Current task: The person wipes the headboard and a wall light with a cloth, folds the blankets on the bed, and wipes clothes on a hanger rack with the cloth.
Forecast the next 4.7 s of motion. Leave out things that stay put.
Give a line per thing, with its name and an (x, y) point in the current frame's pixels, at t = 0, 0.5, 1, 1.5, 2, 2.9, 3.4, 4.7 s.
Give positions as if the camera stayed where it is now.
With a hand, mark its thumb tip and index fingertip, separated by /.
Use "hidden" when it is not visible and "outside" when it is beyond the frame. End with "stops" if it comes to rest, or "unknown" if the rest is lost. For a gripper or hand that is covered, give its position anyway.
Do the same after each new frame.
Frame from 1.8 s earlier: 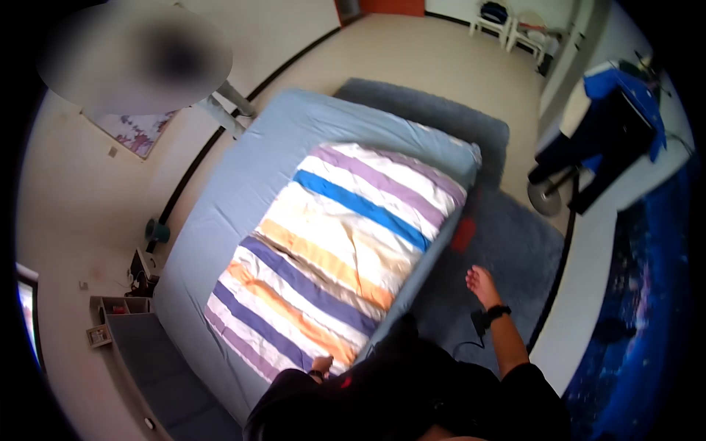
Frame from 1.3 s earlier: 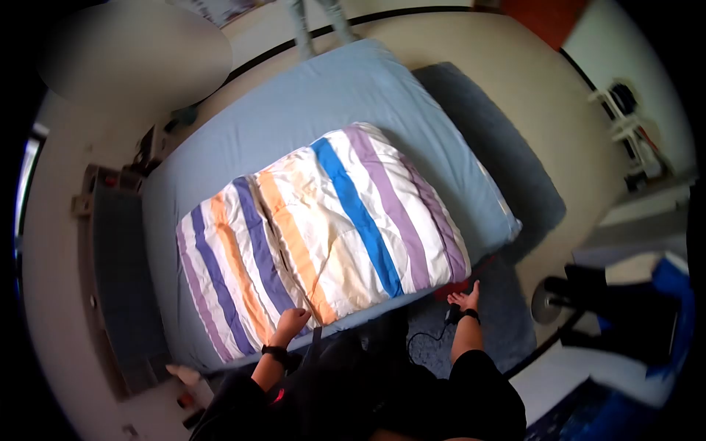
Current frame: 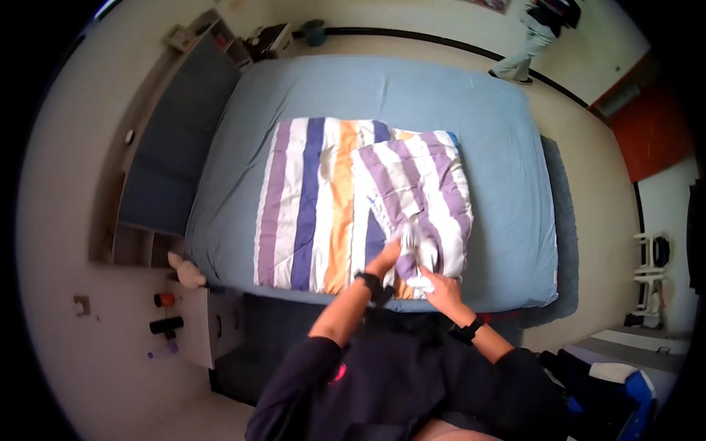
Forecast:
striped blanket: (362, 207) (322, 209) (316, 220) (305, 204) (302, 192) (303, 205) (298, 191) (301, 196)
left hand: (408, 247)/(411, 239) (270, 339)/(269, 340) (288, 321)/(288, 316) (259, 269)/(260, 267) (260, 191)/(262, 192) (264, 192)/(260, 182) (285, 181)/(295, 186) (261, 268)/(263, 260)
right hand: (423, 287)/(419, 266) (366, 306)/(363, 301) (401, 312)/(401, 309) (364, 296)/(366, 298) (315, 302)/(319, 299) (317, 313)/(320, 311) (326, 331)/(329, 328) (361, 307)/(385, 280)

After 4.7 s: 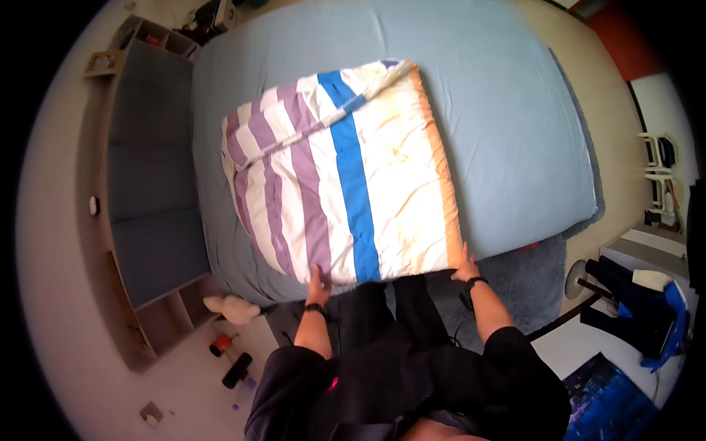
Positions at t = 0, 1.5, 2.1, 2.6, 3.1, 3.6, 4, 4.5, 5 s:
striped blanket: (347, 179) (339, 153) (585, 277) (595, 192) (332, 177) (349, 170) (335, 172) (345, 169) (317, 135)
left hand: (328, 277)/(321, 264) (300, 276)/(260, 263) (523, 339)/(561, 320) (511, 326)/(522, 280) (289, 281)/(287, 280) (303, 254)/(312, 253) (272, 270)/(269, 269) (309, 295)/(309, 291) (174, 214)/(173, 211)
right hand: (452, 279)/(467, 242) (638, 231)/(611, 192) unknown

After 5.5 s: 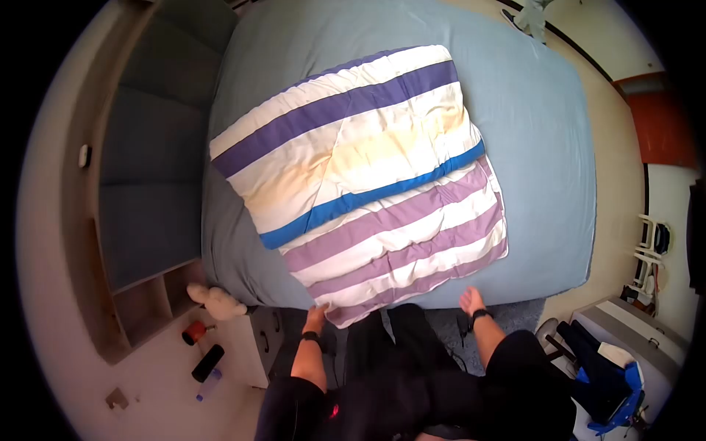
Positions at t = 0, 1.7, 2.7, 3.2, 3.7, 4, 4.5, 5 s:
striped blanket: (364, 182) (350, 174) (360, 158) (360, 158) (360, 160) (350, 166) (365, 250) (340, 202)
left hand: (327, 303)/(320, 304) (213, 294)/(226, 301) (302, 351)/(309, 353) (300, 315)/(304, 305) (241, 361)/(242, 361) (227, 299)/(208, 276) (272, 339)/(263, 323) (215, 319)/(225, 278)
right hand: (469, 285)/(467, 286) (492, 196)/(484, 196) (460, 321)/(459, 318) (377, 174)/(373, 175) (313, 214)/(311, 222) (314, 217)/(312, 214) (394, 331)/(383, 315) (112, 236)/(135, 228)

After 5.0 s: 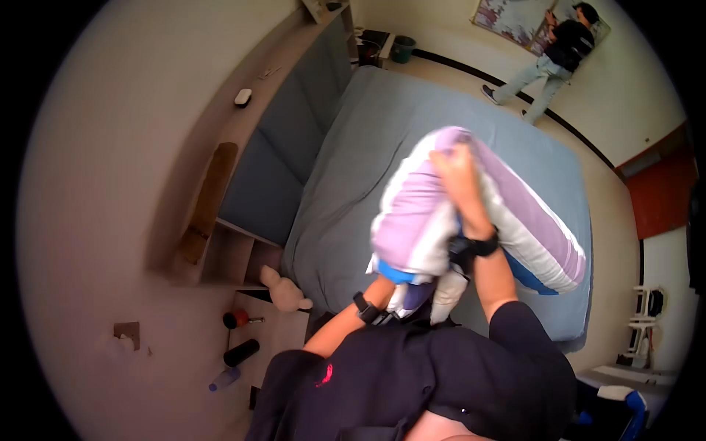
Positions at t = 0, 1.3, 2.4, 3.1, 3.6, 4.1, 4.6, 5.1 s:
striped blanket: (463, 215) (357, 224) (370, 188) stops
brown cloth: (207, 202) (207, 202) (207, 202) (207, 202) (207, 202) (207, 202) (206, 218) (216, 268)
left hand: (417, 245)/(418, 227) (295, 283)/(294, 285) (312, 335)/(310, 336) (372, 308)/(375, 298) unknown
right hand: (434, 153)/(447, 159) (374, 306)/(384, 297) (431, 347)/(429, 341) (397, 287)/(392, 285) (393, 303)/(391, 303) (315, 281)/(308, 277) (184, 251)/(186, 245) (206, 302)/(211, 296)

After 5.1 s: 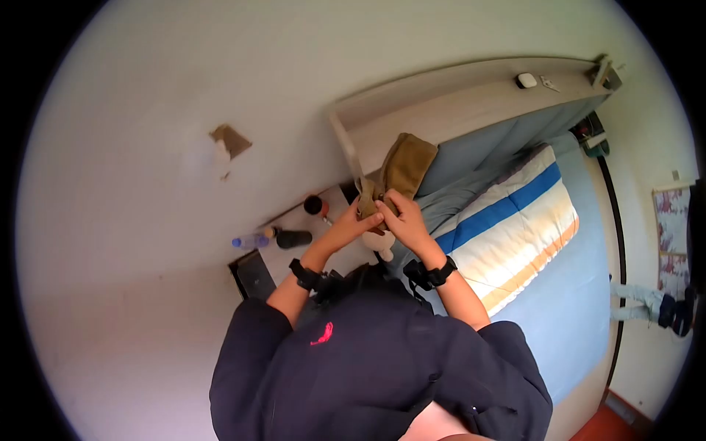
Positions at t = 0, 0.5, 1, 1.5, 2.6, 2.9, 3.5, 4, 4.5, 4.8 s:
brown cloth: (399, 176) (386, 251) (362, 252) (374, 238) (353, 129) (361, 116) (375, 154) (393, 192) (378, 250) (380, 239)
left hand: (381, 210)/(372, 192) (390, 262)/(384, 246) (360, 273)/(352, 261) (341, 249)/(329, 241) (321, 131)/(312, 120) (327, 125)/(317, 116) (365, 174)/(360, 152) (363, 220)/(358, 194) (402, 234)/(393, 241) (382, 226)/(376, 225)
right hand: (379, 204)/(386, 202) (407, 255)/(410, 245) (373, 260)/(371, 280) (382, 234)/(393, 247) (326, 128)/(330, 100) (330, 128)/(329, 108) (365, 174)/(363, 154) (400, 203)/(397, 193) (411, 251)/(416, 222) (421, 252)/(416, 237)

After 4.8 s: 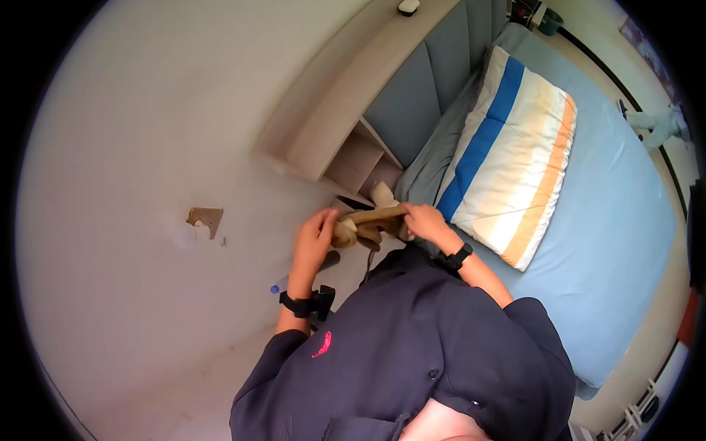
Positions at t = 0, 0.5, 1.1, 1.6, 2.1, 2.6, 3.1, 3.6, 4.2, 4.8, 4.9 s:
brown cloth: (368, 225) (298, 162) (339, 182) (474, 258) (499, 369) (495, 428) (529, 438) outside outside outside outside
left hand: (336, 216)/(337, 217) (276, 198)/(260, 189) (370, 214)/(366, 207) (445, 231)/(458, 221) (500, 372)/(517, 379) (510, 418)/(514, 424) (548, 417)/(548, 421) outside/(577, 436) outside outside outside
right hand: (408, 216)/(397, 205) (315, 149)/(296, 136) (351, 195)/(338, 189) (487, 289)/(492, 282) (490, 371)/(494, 366) (477, 435)/(486, 431) outside outside outside stops

